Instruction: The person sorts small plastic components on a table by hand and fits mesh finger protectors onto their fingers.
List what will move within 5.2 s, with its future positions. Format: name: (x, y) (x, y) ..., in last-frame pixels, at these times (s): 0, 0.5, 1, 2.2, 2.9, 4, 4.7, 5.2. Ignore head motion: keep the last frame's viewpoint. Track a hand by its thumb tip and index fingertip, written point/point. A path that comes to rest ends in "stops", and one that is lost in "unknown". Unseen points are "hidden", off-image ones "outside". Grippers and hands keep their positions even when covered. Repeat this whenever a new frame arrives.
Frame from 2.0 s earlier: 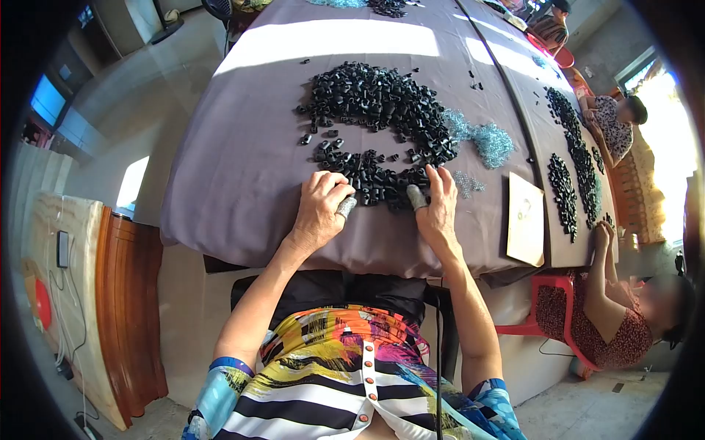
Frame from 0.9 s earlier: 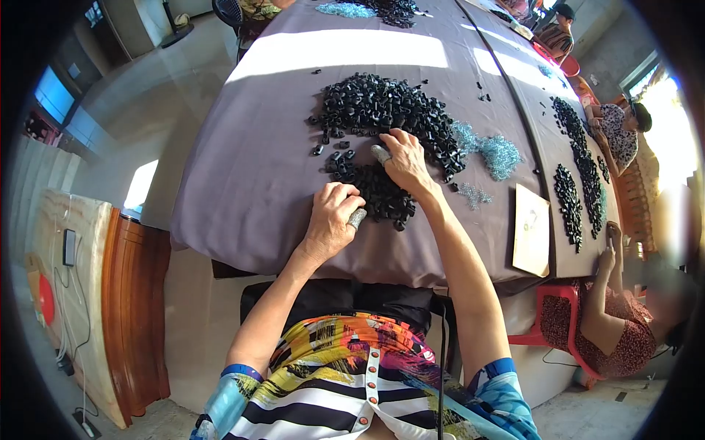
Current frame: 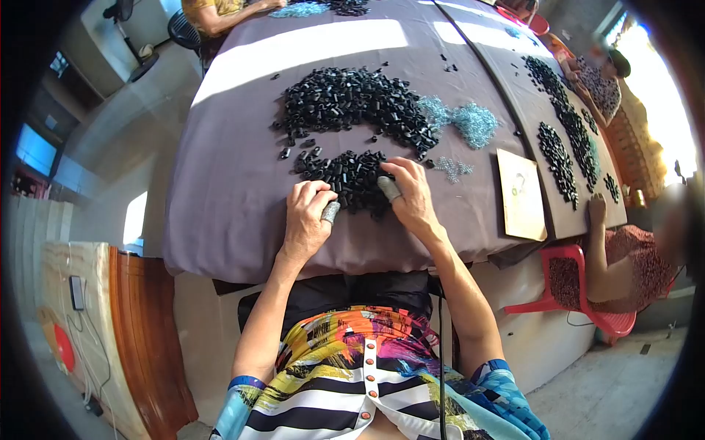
left hand: (329, 205)/(333, 197) (333, 206)/(335, 198) (333, 206)/(335, 197) (287, 147)/(287, 141) (312, 162)/(315, 155) (404, 166)/(407, 156) (382, 194)/(390, 184) (375, 206)/(385, 194)
right hand: (384, 184)/(385, 167) (437, 178)/(435, 164) (448, 177)/(442, 166) (422, 192)/(422, 184) (421, 196)/(422, 186) (420, 199)/(417, 185) (419, 199)/(417, 184) (407, 211)/(400, 195)

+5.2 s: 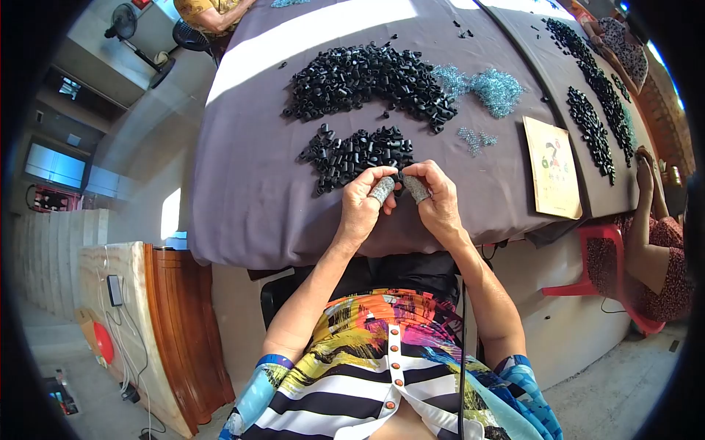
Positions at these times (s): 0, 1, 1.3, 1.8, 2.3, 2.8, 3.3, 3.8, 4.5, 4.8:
black plastic clip piece: (398, 177) (389, 180) (391, 179) (390, 182) (392, 189) (385, 183) (385, 186) stops
left hand: (387, 185)/(396, 172) (377, 174)/(383, 168) (381, 181)/(385, 175) (379, 178)/(384, 173) (386, 189)/(392, 182) (377, 186)/(380, 179) (378, 187)/(382, 180) (378, 184)/(384, 177) (386, 189)/(390, 182) (382, 189)/(386, 183)
right hand: (421, 189)/(410, 173) (414, 192)/(404, 177) (409, 193)/(402, 178) (406, 195)/(400, 182) (398, 198)/(399, 190) (389, 141)/(392, 134) (386, 110)/(385, 105) (412, 187)/(406, 174) (404, 191)/(399, 182) (401, 189)/(395, 183)

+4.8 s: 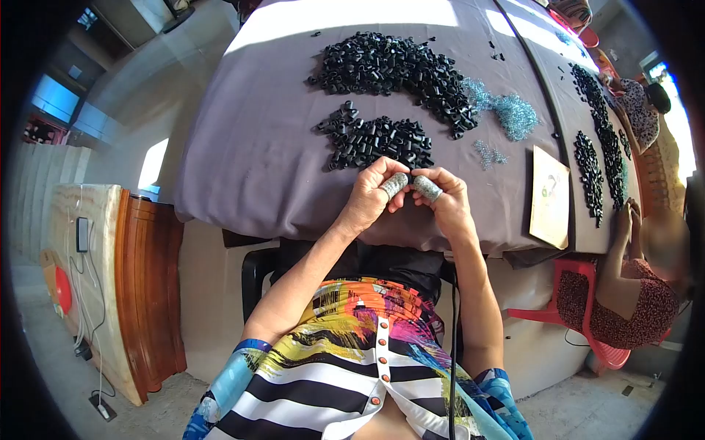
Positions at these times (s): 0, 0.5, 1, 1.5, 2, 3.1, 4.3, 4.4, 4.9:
black plastic clip piece: (410, 178) (414, 182) (416, 187) (416, 191) (415, 192) (421, 184) (422, 193) (423, 193) (417, 191)
left hand: (401, 178)/(407, 173) (406, 181)/(409, 178) (409, 186)/(411, 184) (409, 190)/(409, 188) (409, 191)/(409, 190) (409, 185)/(413, 181) (407, 188)/(411, 176) (406, 186)/(410, 175) (404, 183)/(409, 176)
right hand: (419, 183)/(414, 175) (422, 183)/(423, 182) (418, 189)/(423, 190) (419, 193)/(427, 194) (414, 197)/(424, 199) (415, 195)/(417, 181) (410, 204)/(419, 183) (412, 203)/(422, 181) (488, 186)/(492, 167)

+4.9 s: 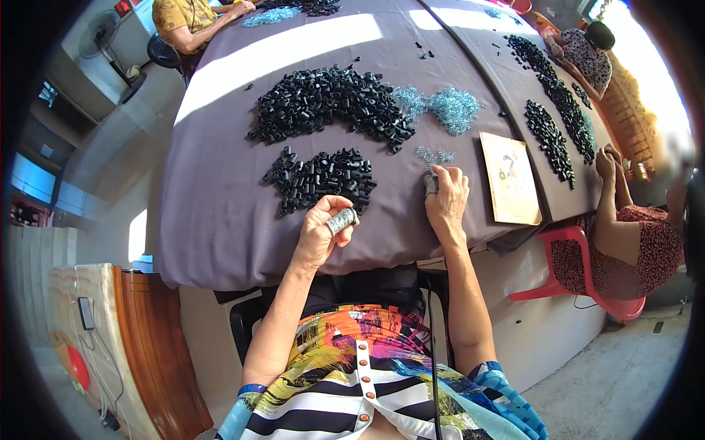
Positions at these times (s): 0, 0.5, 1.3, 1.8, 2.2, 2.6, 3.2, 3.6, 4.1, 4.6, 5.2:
black plastic clip piece: (357, 218) (358, 217) hidden hidden (237, 209) stops
left hand: (345, 213)/(348, 204) (347, 215)/(353, 206) (234, 193)/(231, 187) (262, 180)/(265, 174) (327, 212)/(339, 193) (358, 214)/(362, 202) (346, 210)/(352, 198) (344, 208)/(348, 202) (345, 207)/(346, 201) (346, 206)/(347, 202) (352, 216)/(356, 213)
right hand: (437, 189)/(435, 169) (424, 182)/(424, 174) (420, 190)/(415, 178) (421, 194)/(416, 181) (414, 192)/(411, 183) (416, 184)/(417, 179) (378, 216)/(370, 199) (369, 215)/(365, 201) (368, 214)/(365, 200) (365, 217)/(363, 200) (363, 226)/(365, 214)

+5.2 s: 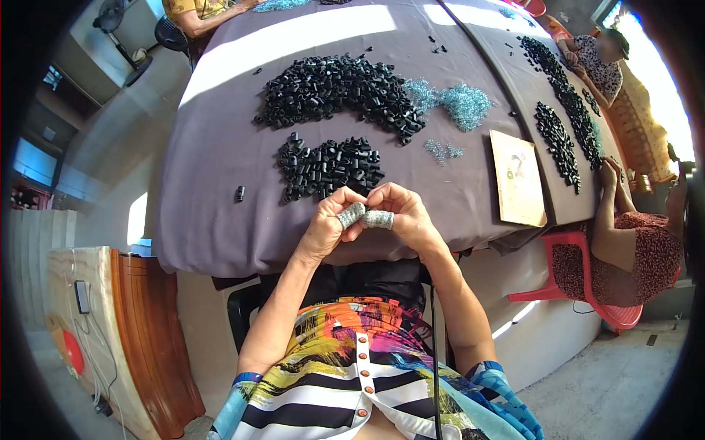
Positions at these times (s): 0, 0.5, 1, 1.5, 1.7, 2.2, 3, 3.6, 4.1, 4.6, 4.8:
left hand: (359, 207)/(363, 203) (351, 198)/(356, 196) (352, 201)/(356, 198) (353, 201)/(356, 197) (352, 200)/(355, 197) (351, 200)/(355, 194) (350, 198)/(354, 191) (352, 200)/(356, 195) stops
right hand: (370, 217)/(373, 205) (368, 202)/(369, 202) (351, 155)/(345, 147) (329, 139)/(329, 136) (332, 139)/(331, 134) (372, 160)/(367, 148) (370, 198)/(366, 195) (368, 201)/(369, 201) stops

